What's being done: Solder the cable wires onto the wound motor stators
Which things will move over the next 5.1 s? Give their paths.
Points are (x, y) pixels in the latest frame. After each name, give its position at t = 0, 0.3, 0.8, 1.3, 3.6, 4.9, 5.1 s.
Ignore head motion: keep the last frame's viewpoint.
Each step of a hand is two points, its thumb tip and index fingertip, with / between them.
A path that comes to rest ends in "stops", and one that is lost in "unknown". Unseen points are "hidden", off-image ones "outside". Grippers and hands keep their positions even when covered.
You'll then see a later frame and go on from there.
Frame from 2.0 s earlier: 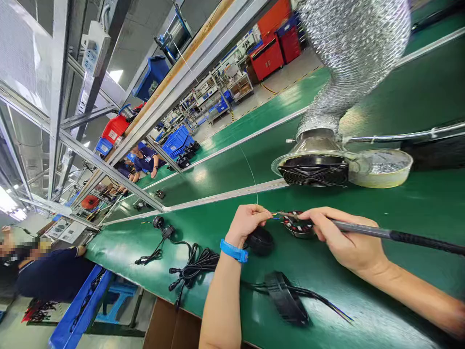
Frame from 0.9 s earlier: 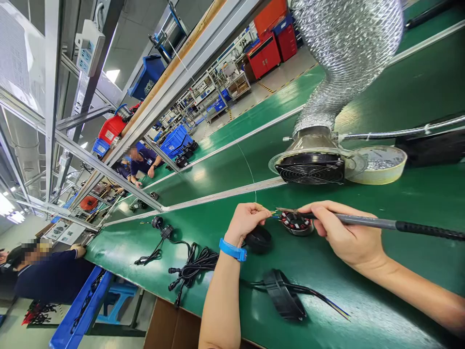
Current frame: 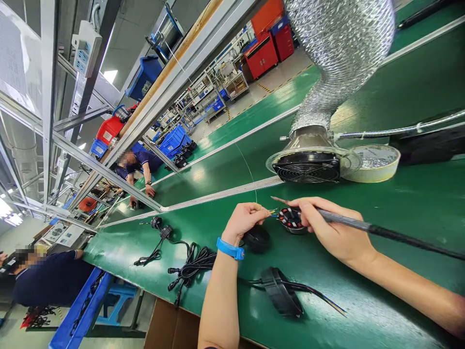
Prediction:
grey soldering iron: (341, 220) (304, 220) (301, 226) (354, 219) (289, 227) (300, 229) (320, 234)
wound motor stator: (293, 220) (288, 221) (287, 220) (294, 222) (279, 216) (283, 219) (291, 218)
left hand: (277, 213)/(267, 218) (277, 217)/(269, 220) (275, 215)/(268, 218) (271, 215)/(267, 221) (282, 216)/(266, 221) (288, 220)/(272, 226) (282, 221)/(270, 226)
right hand: (297, 202)/(288, 208) (279, 212)/(270, 201) (278, 213)/(268, 206) (304, 204)/(297, 216) (283, 221)/(262, 208) (285, 225)/(274, 205) (285, 220)/(280, 206)

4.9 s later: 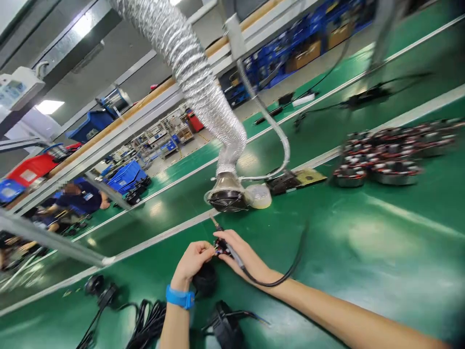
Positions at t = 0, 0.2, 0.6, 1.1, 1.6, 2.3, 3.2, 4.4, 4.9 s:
grey soldering iron: (234, 254) (244, 255) (261, 257) (256, 256) (252, 257) (253, 256) (237, 251) (260, 256) (256, 261)
left hand: (222, 248)/(215, 256) (219, 249)/(214, 257) (219, 250)/(215, 257) (215, 248)/(212, 254) (212, 248)/(211, 253) (211, 246)/(209, 251) (211, 247)/(209, 251) (215, 250)/(212, 256) (217, 249)/(212, 256)
right hand: (224, 252)/(214, 235) (222, 248)/(217, 236) (235, 245)/(234, 256) (231, 246)/(229, 254) (227, 247)/(226, 255) (229, 243)/(226, 251) (221, 252)/(215, 236) (232, 243)/(229, 250) (231, 249)/(229, 260)

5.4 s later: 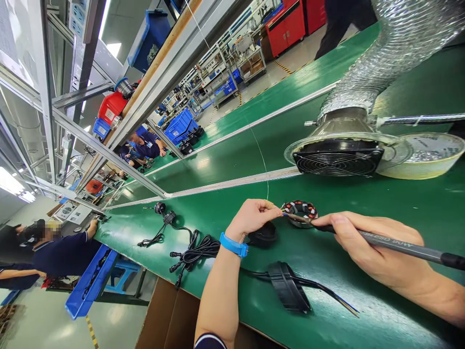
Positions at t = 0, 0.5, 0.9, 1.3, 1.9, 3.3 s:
grey soldering iron: (391, 244) (394, 240) (332, 231) (324, 222) (325, 221) hidden
left hand: (285, 213)/(279, 218) (285, 212)/(279, 217) (284, 212)/(279, 217) (283, 212)/(279, 217) (287, 222)/(274, 216) (289, 208)/(273, 211)

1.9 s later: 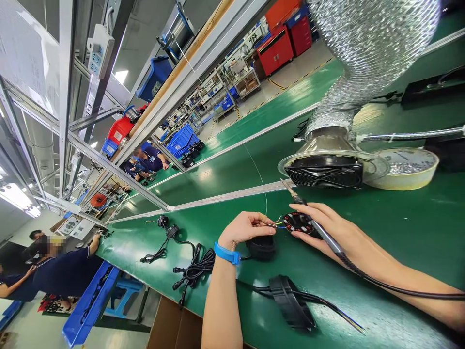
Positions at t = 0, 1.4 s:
left hand: (285, 236)/(274, 230) (286, 221)/(273, 225)

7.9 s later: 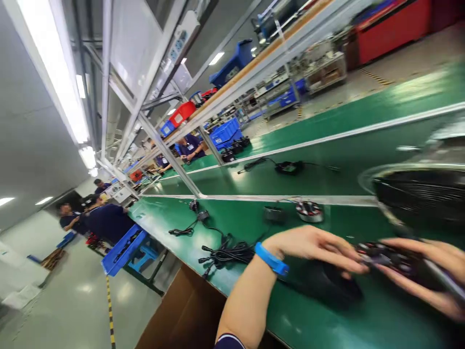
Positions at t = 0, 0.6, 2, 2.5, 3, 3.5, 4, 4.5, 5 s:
grey soldering iron: (438, 274) (441, 266) (450, 279) outside outside outside outside outside (396, 259)
wound motor stator: (386, 254) (384, 254) (391, 250) (388, 254) (388, 255) (388, 255) (388, 255) (388, 255) (375, 250)
black motor housing with cable: (331, 281) (335, 276) (341, 280) (327, 271) stops
thin solder wire: (354, 148) (319, 166) (326, 170) (306, 172) (308, 171) stops
left hand: (367, 281)/(359, 269) (366, 251)/(353, 256) (397, 259)/(363, 258) (353, 239)/(338, 242) (346, 240)/(338, 242) (356, 239)/(339, 243) (352, 240)/(338, 243) (353, 239)/(338, 242) (357, 240)/(341, 244)

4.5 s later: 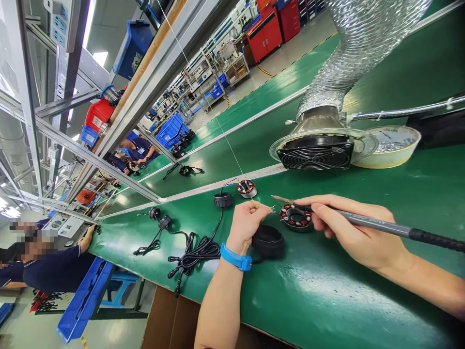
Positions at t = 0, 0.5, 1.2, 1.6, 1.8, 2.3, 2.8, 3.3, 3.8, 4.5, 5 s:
grey soldering iron: (363, 221) (302, 217) (303, 220) (305, 210) (307, 211) (361, 227) (363, 218) (373, 218) (362, 219) (374, 220) (336, 228)
wound motor stator: (297, 217) (290, 214) (288, 212) (292, 212) (293, 213) (293, 217) stops
right hand: (307, 203)/(293, 205) (277, 205)/(265, 190) (276, 212)/(265, 198) (280, 209)/(272, 192) (279, 208)/(273, 192) (310, 208)/(299, 215) (311, 203)/(301, 213) (312, 200)/(304, 213) (305, 205)/(298, 214) (311, 200)/(304, 210) (291, 208)/(282, 204)

